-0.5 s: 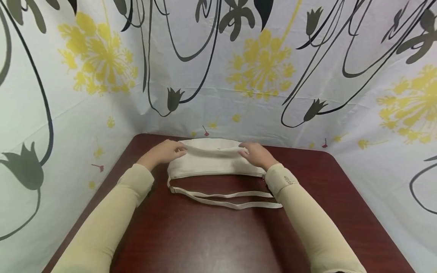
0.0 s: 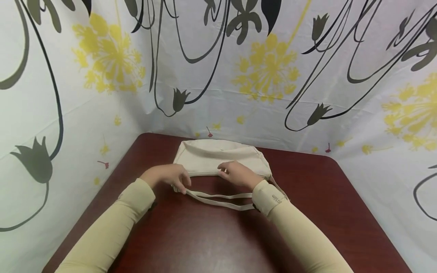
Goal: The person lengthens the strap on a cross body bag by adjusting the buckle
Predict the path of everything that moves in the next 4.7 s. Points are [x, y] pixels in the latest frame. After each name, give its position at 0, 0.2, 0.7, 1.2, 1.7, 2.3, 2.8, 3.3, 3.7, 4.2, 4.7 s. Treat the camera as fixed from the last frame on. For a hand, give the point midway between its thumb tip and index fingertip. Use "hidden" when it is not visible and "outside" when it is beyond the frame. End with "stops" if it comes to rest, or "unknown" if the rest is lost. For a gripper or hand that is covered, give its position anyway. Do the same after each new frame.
left hand: [191, 189] [193, 194] [198, 196] [198, 193] [199, 194] [198, 193] stops
right hand: [221, 172] [215, 182] [209, 198] [214, 199] [216, 197] [221, 196] [223, 196] [227, 195] [228, 194] [227, 200] [229, 198]

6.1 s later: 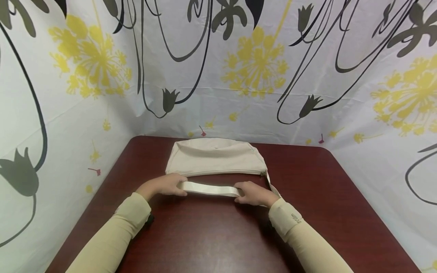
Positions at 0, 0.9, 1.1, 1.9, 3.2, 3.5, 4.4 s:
left hand: [188, 192] [188, 193] [187, 193] [184, 191] [180, 187] [182, 186] [179, 183]
right hand: [238, 198] [247, 199] [250, 199] [264, 197] [200, 182] [191, 186] [194, 186]

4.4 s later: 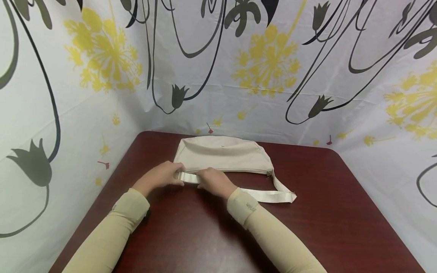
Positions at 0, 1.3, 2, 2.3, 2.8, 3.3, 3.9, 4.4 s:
right hand: [202, 183] [195, 178] [195, 180] stops

